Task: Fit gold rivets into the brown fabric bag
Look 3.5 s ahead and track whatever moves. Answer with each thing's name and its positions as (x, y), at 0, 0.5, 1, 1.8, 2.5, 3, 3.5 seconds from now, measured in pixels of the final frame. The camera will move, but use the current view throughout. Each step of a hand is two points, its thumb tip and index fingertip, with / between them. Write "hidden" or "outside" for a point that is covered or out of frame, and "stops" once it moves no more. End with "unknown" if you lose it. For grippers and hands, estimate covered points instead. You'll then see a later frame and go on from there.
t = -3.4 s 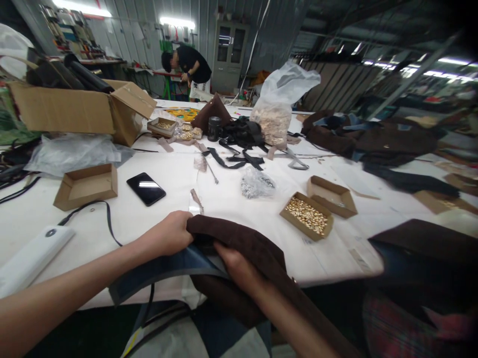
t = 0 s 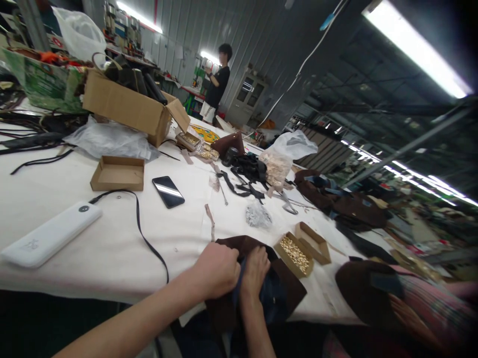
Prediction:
brown fabric bag with blue lining: (250, 283) (250, 285) (239, 286) (232, 289) (229, 288) (254, 297) (275, 297)
left hand: (236, 265)/(237, 259) (236, 258)/(237, 247) (250, 304)/(227, 275) (209, 260)/(216, 242) (210, 258)/(213, 255) (234, 280)/(252, 263) (247, 295)/(257, 287)
right hand: (253, 255)/(249, 246) (251, 249)/(247, 248) (242, 242)/(236, 234) (225, 232)/(218, 237) (229, 247)/(223, 246) (277, 284)/(262, 272) (303, 313)/(286, 307)

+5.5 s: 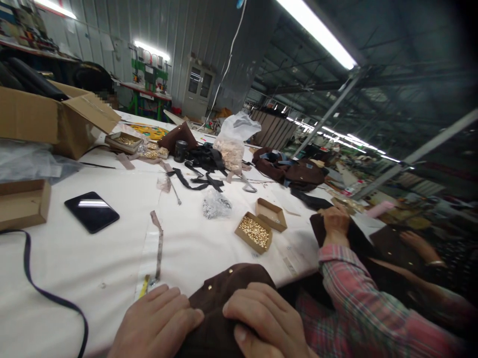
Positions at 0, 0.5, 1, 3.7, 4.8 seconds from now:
brown fabric bag with blue lining: (220, 308) (225, 313) (219, 322) outside (252, 274)
left hand: (191, 329)/(202, 323) (203, 351)/(224, 321) (188, 354)/(204, 330) (227, 353)/(248, 331) (262, 235)/(263, 236)

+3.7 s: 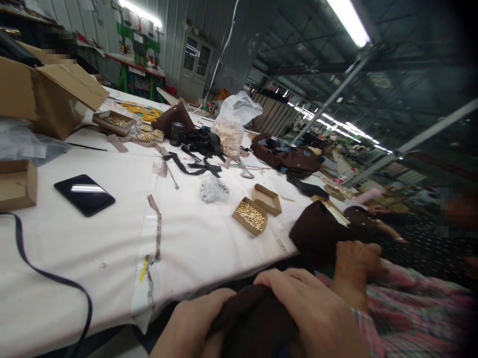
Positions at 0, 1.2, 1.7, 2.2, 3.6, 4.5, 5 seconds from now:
brown fabric bag with blue lining: (250, 326) (248, 254) (239, 261) (228, 270) (220, 300) (233, 260) (214, 279)
small gold rivet: hidden hidden hidden (239, 227) (230, 257) hidden hidden
left hand: (226, 322)/(246, 304) (257, 218)/(258, 219) unknown
right hand: (273, 298)/(259, 293) (252, 236)/(252, 233) (334, 221)/(327, 221) (243, 255)/(233, 251) (244, 273)/(235, 268) (243, 244)/(235, 243) (231, 239)/(224, 212)

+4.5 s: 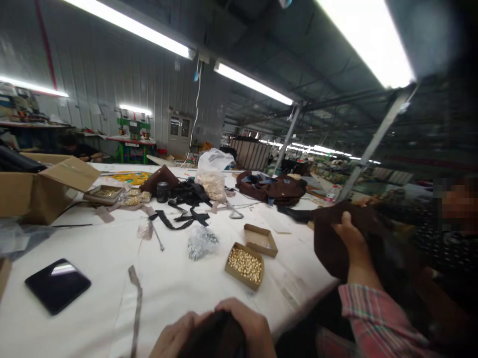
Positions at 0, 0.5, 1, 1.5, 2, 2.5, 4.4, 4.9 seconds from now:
brown fabric bag with blue lining: (217, 338) outside outside outside outside (214, 341) outside outside
left hand: (187, 299)/(205, 310) (188, 303)/(192, 311) (166, 322)/(174, 322) (168, 319)/(177, 322) (168, 316)/(177, 321) outside outside outside/(213, 337)
right hand: (226, 310)/(218, 311) (219, 305)/(208, 270) (198, 302)/(189, 293) (189, 294)/(188, 296) (190, 293)/(195, 299) (212, 301)/(210, 297) (254, 341)/(248, 337) (248, 331)/(243, 320)

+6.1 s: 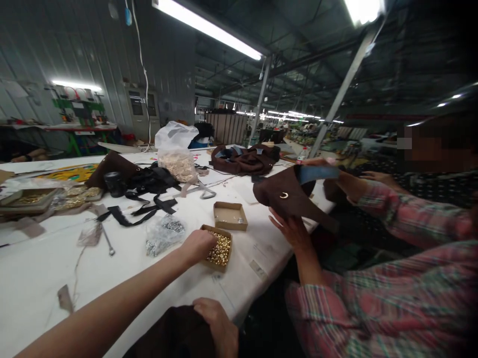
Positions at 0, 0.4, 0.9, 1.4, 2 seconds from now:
brown fabric bag with blue lining: (176, 336) outside outside outside outside
small gold rivet: hidden (207, 254) outside outside outside
left hand: (214, 247)/(212, 249) (202, 258)/(207, 257) outside outside outside
right hand: (251, 245)/(249, 237) (240, 268)/(242, 253) outside outside outside

